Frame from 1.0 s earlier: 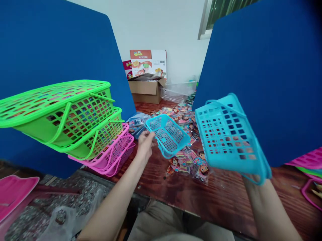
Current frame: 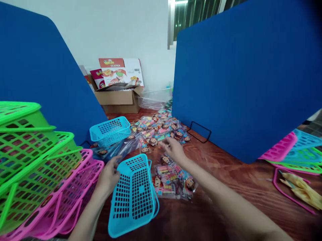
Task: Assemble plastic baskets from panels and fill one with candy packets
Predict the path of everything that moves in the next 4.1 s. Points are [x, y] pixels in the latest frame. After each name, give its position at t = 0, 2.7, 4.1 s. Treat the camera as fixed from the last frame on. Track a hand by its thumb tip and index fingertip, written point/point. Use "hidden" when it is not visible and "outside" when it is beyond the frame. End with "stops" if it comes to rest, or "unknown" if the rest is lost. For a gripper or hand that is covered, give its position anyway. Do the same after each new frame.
blue plastic basket: [132, 194] [115, 186] [115, 186]
left hand: [122, 172]/[122, 158] [170, 189]/[163, 180] [181, 190]/[178, 179]

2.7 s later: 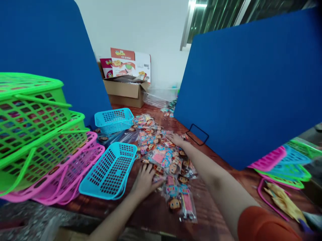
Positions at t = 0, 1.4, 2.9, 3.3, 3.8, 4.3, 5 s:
bunch of cartoon candy packets: hidden hidden [180, 200] [183, 198] [171, 187] [173, 213] [155, 208]
cartoon candy packet: [187, 203] [187, 203] [209, 203] [212, 195] [210, 203] stops
left hand: [162, 180]/[157, 172] [173, 181]/[172, 172] [183, 210]/[178, 204] [180, 207]/[178, 194] [161, 198]/[174, 184] [171, 212]/[178, 195] [148, 211]/[160, 203]

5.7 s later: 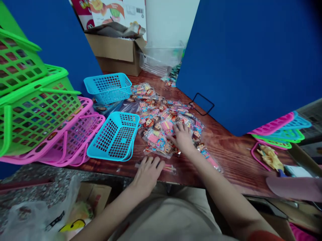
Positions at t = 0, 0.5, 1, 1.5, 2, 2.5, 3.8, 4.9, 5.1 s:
bunch of cartoon candy packets: [160, 167] [161, 153] [164, 155] [163, 156] [157, 162] [158, 165] [163, 168] [165, 166] [165, 166]
cartoon candy packet: [208, 157] [208, 157] [208, 157] [208, 157] [208, 157] [208, 157] hidden [213, 141] [209, 139]
left hand: [153, 170]/[162, 164] [162, 158]/[161, 153] [161, 152]/[163, 148] [161, 155]/[161, 152] [159, 160]/[154, 147] [150, 170]/[163, 165] [155, 172]/[170, 166] [158, 170]/[172, 164] [159, 170]/[172, 165]
right hand: [171, 134]/[173, 126] [177, 139]/[176, 137] [173, 155]/[172, 154] [171, 162]/[170, 160] [186, 143]/[190, 140] [203, 142]/[207, 142] [204, 125]/[204, 124] [219, 142]/[216, 143] [215, 143]/[211, 135]

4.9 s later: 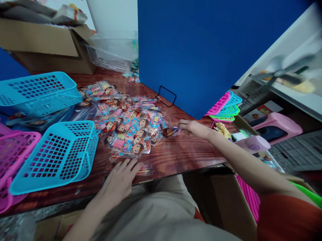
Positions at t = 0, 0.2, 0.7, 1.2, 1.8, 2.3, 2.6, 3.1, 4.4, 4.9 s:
bunch of cartoon candy packets: [133, 170] [134, 171] [136, 165] [122, 173] [138, 181] [139, 180] [123, 182] [121, 178] [120, 177] [122, 174]
cartoon candy packet: [176, 131] [174, 130] [152, 147] [137, 159] hidden hidden hidden hidden hidden hidden
left hand: [126, 177]/[141, 166] [127, 177]/[142, 167] [140, 167]/[135, 154] [126, 174]/[125, 163] [129, 193]/[143, 177] [132, 194]/[142, 177] [115, 194]/[127, 177] [116, 185]/[125, 174] [112, 192]/[125, 172] [119, 179]/[127, 166]
right hand: [181, 131]/[180, 132] [180, 132]/[176, 126] [154, 153]/[158, 143] [139, 160]/[139, 150] [142, 167]/[133, 157] [107, 133]/[104, 125] [126, 138]/[120, 134] [120, 140]/[120, 135] [122, 136]/[119, 129] [141, 137]/[145, 133]

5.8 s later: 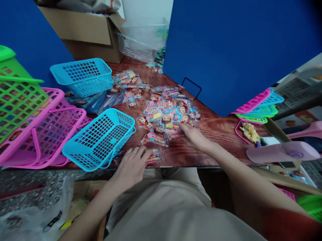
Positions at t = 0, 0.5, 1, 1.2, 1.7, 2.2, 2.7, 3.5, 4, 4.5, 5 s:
bunch of cartoon candy packets: [146, 157] [147, 157] [147, 156] [148, 155] [149, 156] [151, 157] [155, 158] [156, 152] [153, 150] [146, 156] [148, 158]
small stack of cartoon candy packets: [179, 134] [176, 137] [179, 145] [181, 147] [181, 146] [181, 149] [180, 150] [181, 143] hidden hidden hidden
left hand: [142, 163]/[151, 153] [142, 163]/[152, 154] [142, 161]/[152, 153] [143, 161]/[153, 153] [144, 161]/[154, 154] [147, 163]/[159, 155] [151, 164]/[161, 157] [162, 150]/[156, 138] [153, 143]/[152, 137] [141, 145]/[144, 146] [144, 164]/[152, 153]
right hand: [180, 137]/[173, 129] [178, 139]/[175, 136] [183, 146]/[177, 145] [185, 148]/[179, 146] [186, 147]/[179, 143] [185, 150]/[179, 147] [184, 151]/[178, 147] [175, 139]/[181, 127] [162, 140]/[163, 125] [191, 126]/[186, 124] [195, 138]/[195, 133]

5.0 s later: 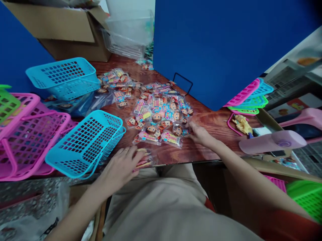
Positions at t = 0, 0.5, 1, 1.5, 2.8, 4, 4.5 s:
cartoon candy packet: hidden hidden hidden [144, 98] [143, 138] [142, 139] [145, 143]
left hand: [134, 166]/[142, 154] [137, 170]/[144, 156] [137, 171]/[143, 156] [137, 170]/[143, 155] [138, 174]/[144, 159] stops
right hand: [187, 134]/[187, 130] [170, 144]/[171, 136] [142, 126]/[141, 118] [144, 107]/[147, 99] [145, 144]/[144, 137] [143, 146]/[142, 134] [147, 115]/[146, 110]

